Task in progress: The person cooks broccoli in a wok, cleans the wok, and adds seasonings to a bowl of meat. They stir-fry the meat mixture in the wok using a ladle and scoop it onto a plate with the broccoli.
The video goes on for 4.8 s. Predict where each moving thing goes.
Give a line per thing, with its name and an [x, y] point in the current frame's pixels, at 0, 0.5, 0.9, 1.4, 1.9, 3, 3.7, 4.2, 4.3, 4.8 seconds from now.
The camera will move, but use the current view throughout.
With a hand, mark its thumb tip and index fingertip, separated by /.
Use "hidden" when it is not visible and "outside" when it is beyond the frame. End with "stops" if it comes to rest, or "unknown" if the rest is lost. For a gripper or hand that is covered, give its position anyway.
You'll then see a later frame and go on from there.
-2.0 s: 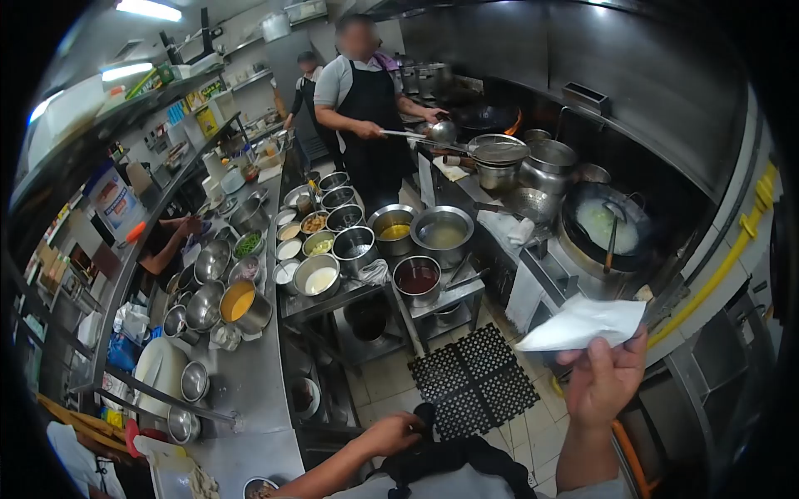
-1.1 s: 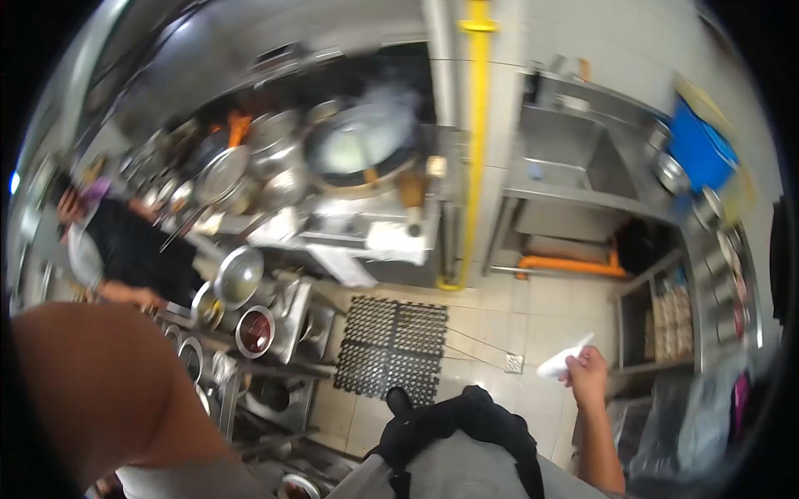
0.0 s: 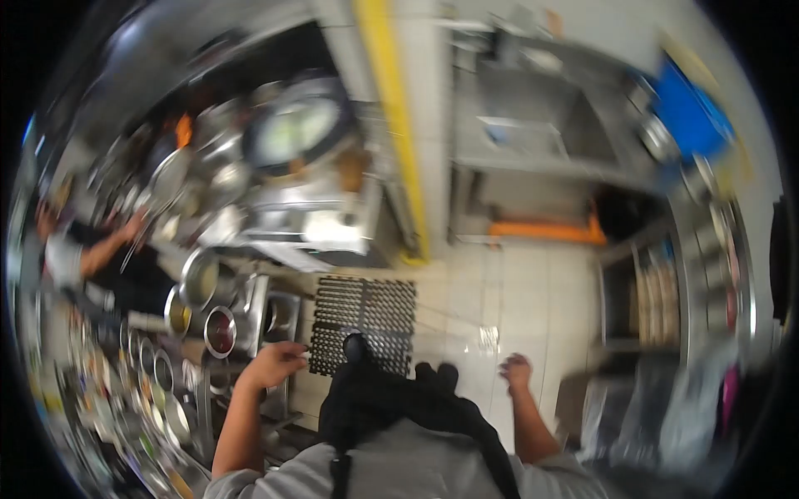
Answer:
black wok: [297, 130] [297, 130] [297, 130] [296, 125] [279, 137] [252, 115] [283, 130] [295, 128] [296, 126] [285, 126]
long steel ladle with wooden grip: [303, 143] [289, 126] [295, 145] [298, 124] [280, 77] [181, 61] [221, 109] [219, 109] [226, 108] [279, 126]
folded white cloth: [227, 222] [219, 217] [218, 220] [252, 171] [249, 195] [225, 215] [254, 178] [272, 171] [269, 171] [260, 174]
broccoli florets: [287, 132] [287, 132] [279, 137] [295, 132] [285, 149] [232, 184] stops
left hand: [301, 362]/[301, 348] [223, 222]/[216, 223] [213, 214]/[225, 215] [251, 162]/[257, 163] [240, 183]/[246, 181] [218, 203]/[223, 202] [244, 170]/[253, 173] [265, 159]/[270, 161] [264, 159]/[270, 161] [253, 165]/[261, 170]
right hand: [507, 361]/[512, 358] [286, 165]/[301, 152] [294, 189]/[302, 185] [301, 145]/[310, 136] [271, 73]/[275, 67] [148, 70]/[157, 62] [214, 121]/[218, 120] [215, 103]/[209, 113] [222, 102]/[217, 112] [274, 147]/[285, 145]

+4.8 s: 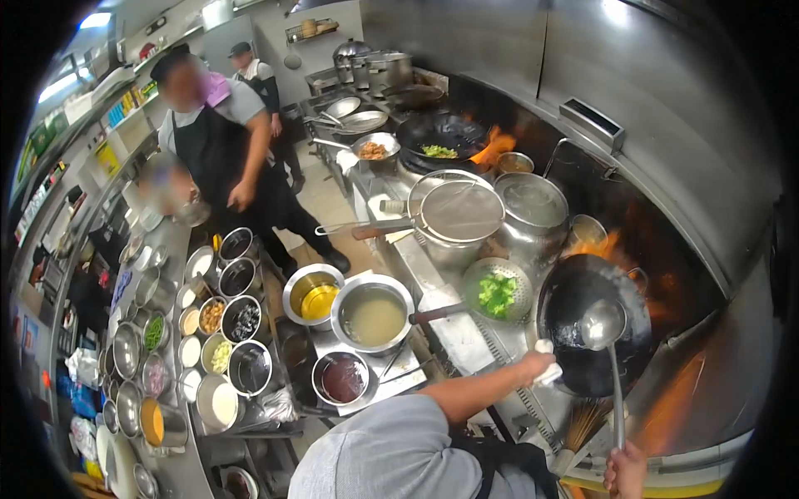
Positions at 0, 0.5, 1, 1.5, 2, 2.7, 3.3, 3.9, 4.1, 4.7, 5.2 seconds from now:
black wok: [594, 327] [596, 333] [638, 350] [619, 335] [596, 325] stops
long steel ladle with wooden grip: [615, 380] [649, 388] [637, 423] [622, 417] [635, 376] [512, 370] [321, 315] [378, 347] [544, 395] [559, 399] [135, 359]
folded white cloth: [547, 363] [525, 352] [575, 354] [529, 343] [551, 350] [390, 446] [260, 436] [310, 451] [368, 467] [348, 497] [196, 488]
left hand: [556, 357]/[553, 365] [534, 347]/[530, 350] [571, 368]/[567, 347] [536, 352]/[533, 339] [557, 347]/[548, 349] [399, 448]/[404, 435] [253, 439]/[284, 431] [311, 456]/[330, 449] [368, 472]/[386, 454] [355, 498]/[361, 490] [191, 495]/[208, 480]
right hand: [612, 451]/[613, 447] [631, 446]/[632, 441] [598, 483]/[608, 473] [584, 476]/[590, 465] [609, 443]/[613, 430] [526, 471]/[522, 453] [340, 343]/[345, 340] [433, 396]/[416, 395] [577, 459]/[560, 450] [560, 471]/[555, 455] [171, 384]/[165, 386]

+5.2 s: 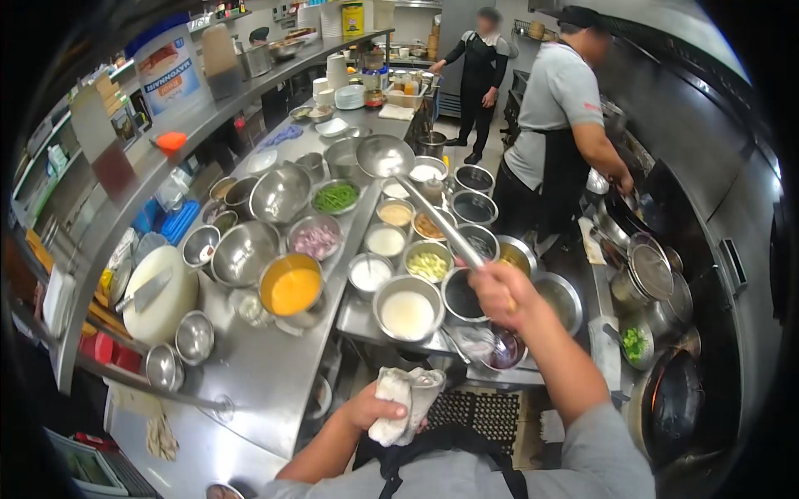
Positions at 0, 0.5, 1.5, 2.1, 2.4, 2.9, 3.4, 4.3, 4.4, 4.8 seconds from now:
long steel ladle with wooden grip: [431, 212] [344, 162] [510, 390] [691, 451] [686, 440] [545, 364] [446, 353] [647, 392] [673, 401] [682, 433]
folded white cloth: [404, 403] [277, 355] [375, 397] [587, 463] [549, 456] [393, 363] [388, 343] [447, 415] [477, 424] [648, 350]
left hand: [401, 413]/[424, 397] [270, 357]/[295, 350] [362, 438]/[419, 396] [591, 472]/[591, 453] [557, 463]/[553, 447] [402, 354]/[391, 352] [397, 330]/[381, 327] [460, 407]/[457, 409] [488, 414]/[485, 417] [654, 355]/[645, 352]
right hand: [483, 268]/[466, 265] [355, 187]/[359, 189] [560, 440]/[537, 440] [676, 493]/[674, 487] [655, 480]/[663, 474] [552, 446]/[551, 427] [483, 422]/[485, 389] [663, 466]/[653, 446] [675, 474]/[670, 454] [661, 468]/[673, 457]

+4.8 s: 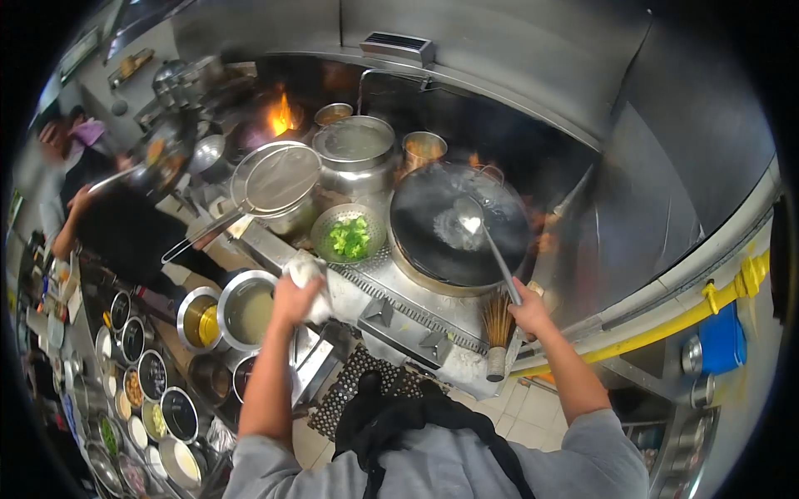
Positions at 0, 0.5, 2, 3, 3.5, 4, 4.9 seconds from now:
black wok: [458, 225] [458, 225] [458, 225] [465, 250] [455, 264] [445, 275] [452, 262]
long steel ladle with wooden grip: [494, 252] [466, 258] [481, 238] [500, 271] [501, 259] [505, 279] [483, 262]
folded white cloth: [308, 284] [330, 292] [324, 299] [439, 318] [429, 333] [416, 350] [404, 347]
broccoli florets: [348, 237] [348, 237] [451, 236] hidden hidden [469, 222] [468, 211]
left hand: [319, 282]/[313, 285] [337, 289]/[343, 286] [329, 285]/[330, 289] [447, 296]/[452, 304] [436, 309]/[445, 318] [424, 333]/[430, 337] [416, 339]/[420, 341]
right hand: [512, 308]/[516, 279] [475, 309]/[482, 283] [503, 291]/[503, 260] [538, 331]/[527, 300] [527, 313]/[523, 281] [518, 283]/[520, 293] [492, 295]/[500, 306]

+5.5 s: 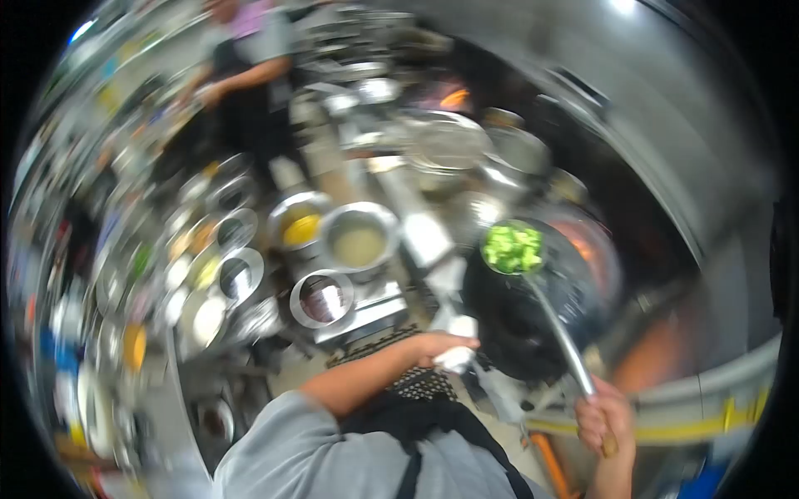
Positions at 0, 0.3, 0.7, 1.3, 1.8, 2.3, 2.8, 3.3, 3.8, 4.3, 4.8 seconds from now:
black wok: [531, 302] [529, 303] [529, 303] [529, 303] [529, 303] [568, 260] [572, 261] stops
long steel ladle with wooden grip: [549, 312] [317, 265] [106, 291] [136, 284] [515, 267] [574, 182] [544, 166] [597, 242] [527, 164] [582, 234] [570, 281]
folded white cloth: [458, 346] [314, 383] [180, 444] [183, 446] [422, 355] [534, 307] [530, 296] [534, 293] [481, 273] [506, 286] [544, 285]
broccoli florets: [513, 248] [225, 233] [102, 275] [117, 288] [117, 288] [117, 288] hidden hidden hidden hidden hidden
left hand: [470, 347]/[465, 357] [325, 393]/[320, 382] [181, 437]/[177, 441] [184, 434]/[179, 434] [428, 342]/[434, 352] [540, 299]/[542, 308] [538, 287]/[538, 296] [541, 282]/[544, 291] [493, 271]/[494, 281] [516, 273]/[527, 287] [552, 267]/[563, 291]
right hand: [590, 396]/[578, 374] [362, 351]/[342, 319] [112, 292]/[118, 290] [140, 291]/[143, 297] [527, 376]/[537, 327] [573, 216]/[578, 201] [560, 174]/[563, 181] [594, 272]/[594, 266] [532, 170]/[535, 173] [600, 255]/[597, 260] [545, 363]/[550, 365]

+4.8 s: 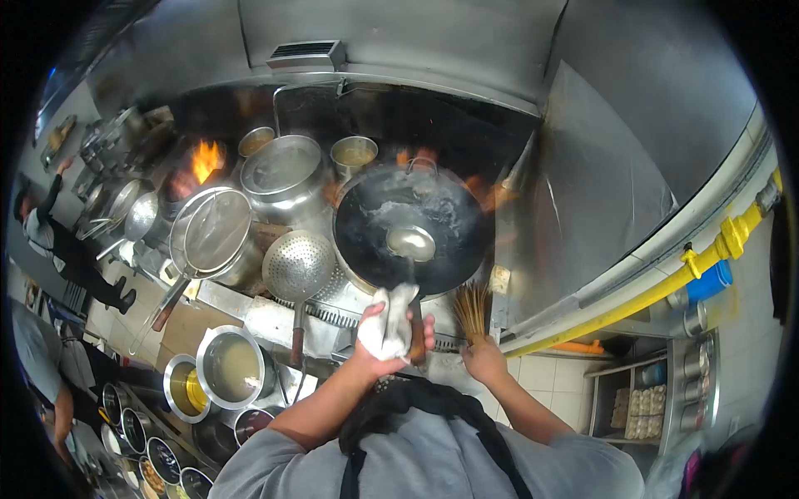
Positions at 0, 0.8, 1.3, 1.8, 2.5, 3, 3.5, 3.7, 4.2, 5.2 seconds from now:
black wok: [412, 231] [412, 231] [412, 231] [412, 231] [412, 231] [412, 231] [412, 231] [409, 228] [392, 241] [442, 228]
long steel ladle with wooden grip: [413, 281] [378, 272] [366, 247] [295, 256] [288, 268] [285, 278] stops
folded white cloth: [388, 324] [334, 290] [328, 303] [281, 335] [271, 316] [323, 322] [386, 303] [393, 295] [349, 305] [391, 289]
bamboo wok brush: [473, 318] [408, 237] [452, 226] [412, 246] [424, 227] [410, 230] [424, 196] [437, 231] [480, 259] [485, 259]
left hand: [381, 300]/[411, 312] [329, 275]/[352, 280] [339, 302]/[333, 305] [285, 336]/[280, 328] [280, 311]/[270, 304] [318, 312]/[335, 306] [380, 287]/[391, 292] [396, 277]/[403, 284] [353, 297]/[356, 303] [397, 307]/[377, 286]
right hand: [460, 347]/[467, 341] [437, 229]/[438, 225] [458, 233]/[464, 224] [430, 228]/[441, 229] [429, 219]/[440, 211] [432, 219]/[440, 213] [436, 211]/[446, 203] [449, 221]/[453, 212] [480, 241]/[486, 237] [489, 268]/[480, 269]

